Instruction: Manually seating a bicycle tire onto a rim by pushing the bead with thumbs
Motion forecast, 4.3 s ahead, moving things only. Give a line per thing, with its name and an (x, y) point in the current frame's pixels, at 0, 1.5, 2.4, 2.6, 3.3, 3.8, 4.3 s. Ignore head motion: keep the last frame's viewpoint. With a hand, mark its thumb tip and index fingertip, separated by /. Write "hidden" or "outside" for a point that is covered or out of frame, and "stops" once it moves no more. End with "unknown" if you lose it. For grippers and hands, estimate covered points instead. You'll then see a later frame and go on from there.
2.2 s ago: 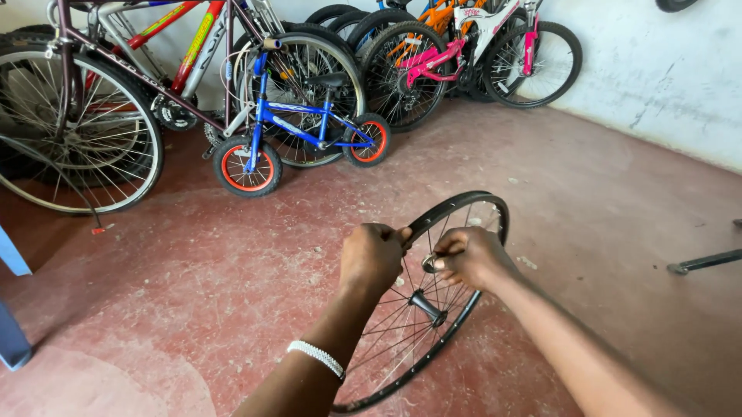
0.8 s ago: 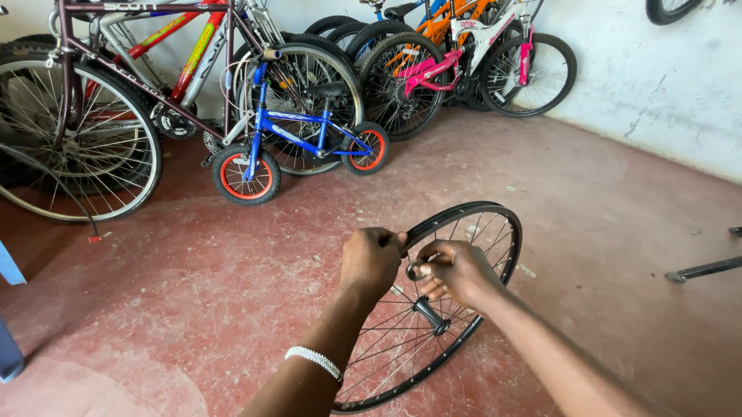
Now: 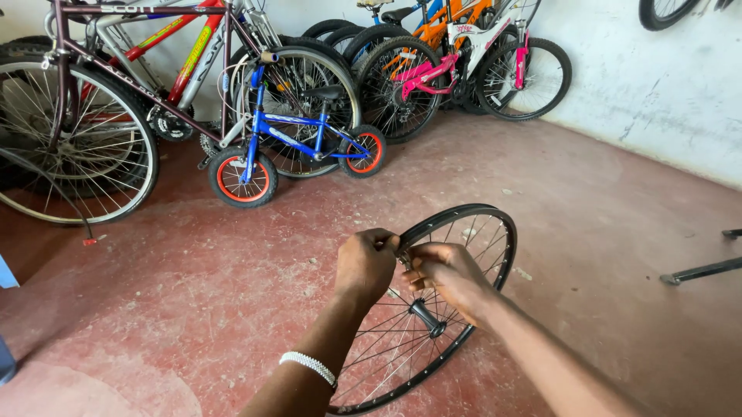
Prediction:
small round metal spoke wrench: (405, 259) hidden (418, 268) (415, 268) hidden hidden hidden
left hand: (391, 242)/(399, 247) (414, 251)/(407, 268) (412, 249)/(411, 266) (410, 249)/(408, 266) (408, 238)/(397, 248) (410, 242)/(406, 245) (420, 243)/(417, 258)
right hand: (415, 263)/(403, 257) (417, 250)/(419, 270) (419, 275)/(412, 257) (419, 276)/(413, 257) (404, 264)/(406, 246) (408, 259)/(414, 246) (433, 248)/(434, 256)

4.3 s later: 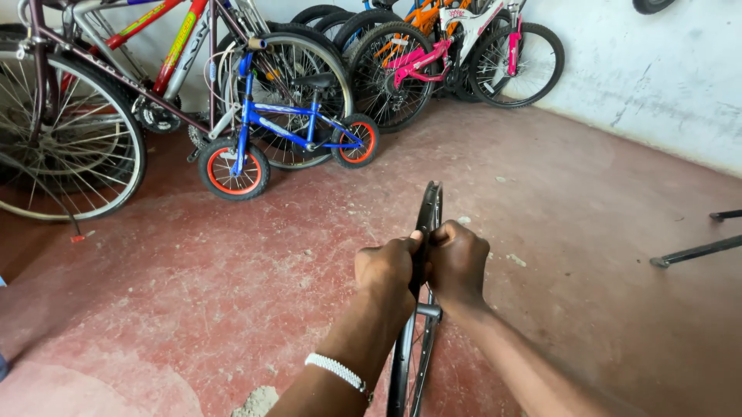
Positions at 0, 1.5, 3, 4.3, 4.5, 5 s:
left hand: (413, 236)/(411, 251) (390, 235)/(390, 240) (397, 247)/(394, 249) (411, 239)/(406, 238) (415, 241)/(396, 247) (402, 246)/(405, 255)
right hand: (427, 241)/(429, 249) (403, 258)/(397, 247) (396, 278)/(395, 277) (407, 253)/(418, 239) (417, 257)/(434, 248) (408, 246)/(419, 253)

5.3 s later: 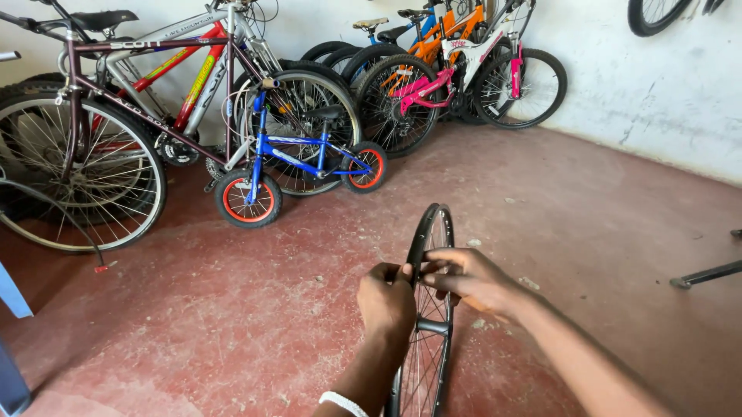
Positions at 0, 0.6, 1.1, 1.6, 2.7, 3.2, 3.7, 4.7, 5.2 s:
black spoked bicycle wheel rim: (427, 326) (450, 341) (440, 334) (448, 337) (449, 329) (420, 346) (428, 353) (438, 349) (436, 349)
small round metal spoke wrench: hidden (436, 294) hidden hidden (443, 264) (435, 276) (413, 274) hidden hidden
left hand: (405, 270)/(409, 278) (417, 277)/(414, 282) (410, 272)/(397, 283) (409, 277)/(408, 273) (432, 286)/(429, 277) (408, 261)/(403, 252) (408, 265)/(414, 252) (427, 266)/(415, 268) (436, 261)/(431, 270)
right hand: (426, 284)/(415, 269) (437, 300)/(422, 281) (414, 288)/(412, 276) (413, 272)/(431, 273) (445, 267)/(448, 268) (435, 284)/(437, 285) (419, 288)/(417, 280) (426, 276)/(433, 287) (441, 280)/(428, 286)

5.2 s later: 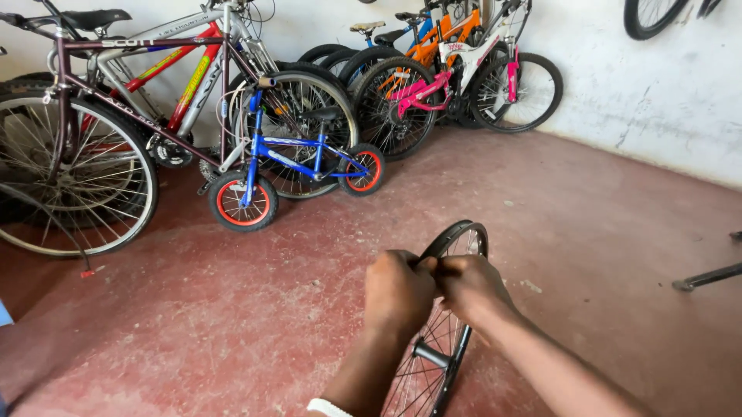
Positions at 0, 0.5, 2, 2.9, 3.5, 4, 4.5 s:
black spoked bicycle wheel rim: (429, 353) (414, 355) (427, 369) (418, 359) (425, 353) stops
left hand: (429, 264)/(424, 273) (414, 276)/(389, 283) (428, 286)/(410, 290) (418, 277)/(410, 280) (430, 277)/(420, 267) (404, 266)/(401, 265) (406, 267)/(407, 262)
right hand: (433, 283)/(420, 289) (434, 295)/(418, 265) (418, 310)/(422, 269) (421, 272)/(419, 242) (422, 278)/(439, 264) (403, 313)/(407, 271) (407, 317)/(405, 288)

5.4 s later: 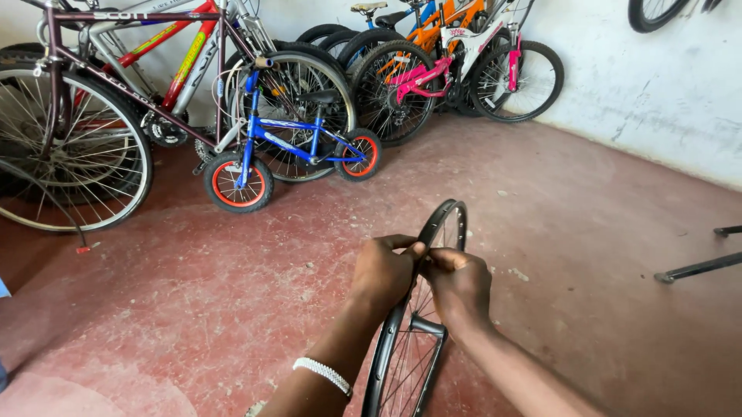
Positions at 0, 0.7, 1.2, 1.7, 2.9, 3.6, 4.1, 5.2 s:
black spoked bicycle wheel rim: (422, 324) (421, 335) (412, 332) (405, 308) (393, 337) (401, 367) (407, 366) (407, 366)
small round metal spoke wrench: hidden hidden hidden hidden (396, 265) (387, 262) hidden (411, 273)
left hand: (419, 250)/(418, 247) (415, 257)/(397, 262) (392, 274)/(391, 272) (402, 279)/(397, 268) (386, 243)/(392, 244) (377, 250)/(381, 248) (385, 265)/(392, 254) (401, 251)/(398, 246)
right hand: (412, 261)/(411, 254) (423, 270)/(419, 258) (405, 290)/(394, 260) (403, 279)/(406, 254) (387, 281)/(397, 258) (376, 278)/(377, 264) (406, 271)/(410, 278) (419, 260)/(414, 266)

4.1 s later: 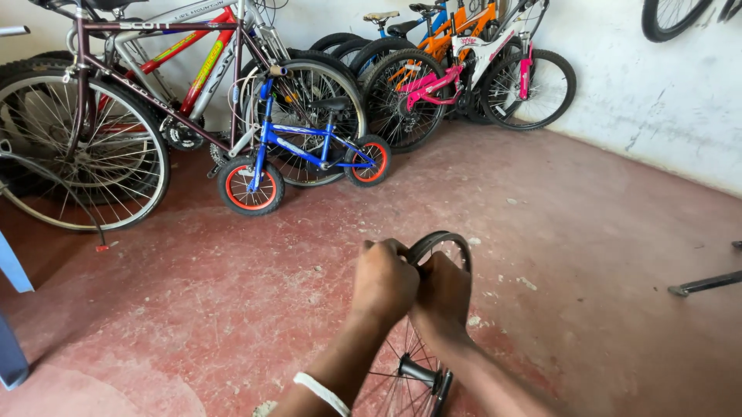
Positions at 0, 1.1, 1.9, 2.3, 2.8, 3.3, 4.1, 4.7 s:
left hand: (397, 271)/(405, 260) (414, 257)/(411, 252) (421, 261)/(423, 253) (420, 259)/(419, 252) (419, 260)/(413, 253) (424, 264)/(416, 254) (428, 264)/(431, 257) (418, 261)/(419, 256)
right hand: (419, 277)/(422, 284) (431, 266)/(427, 273) (431, 282)/(420, 271) (425, 283)/(416, 278) (426, 284)/(412, 267) (427, 286)/(414, 277) (443, 285)/(430, 271) (415, 276)/(420, 276)

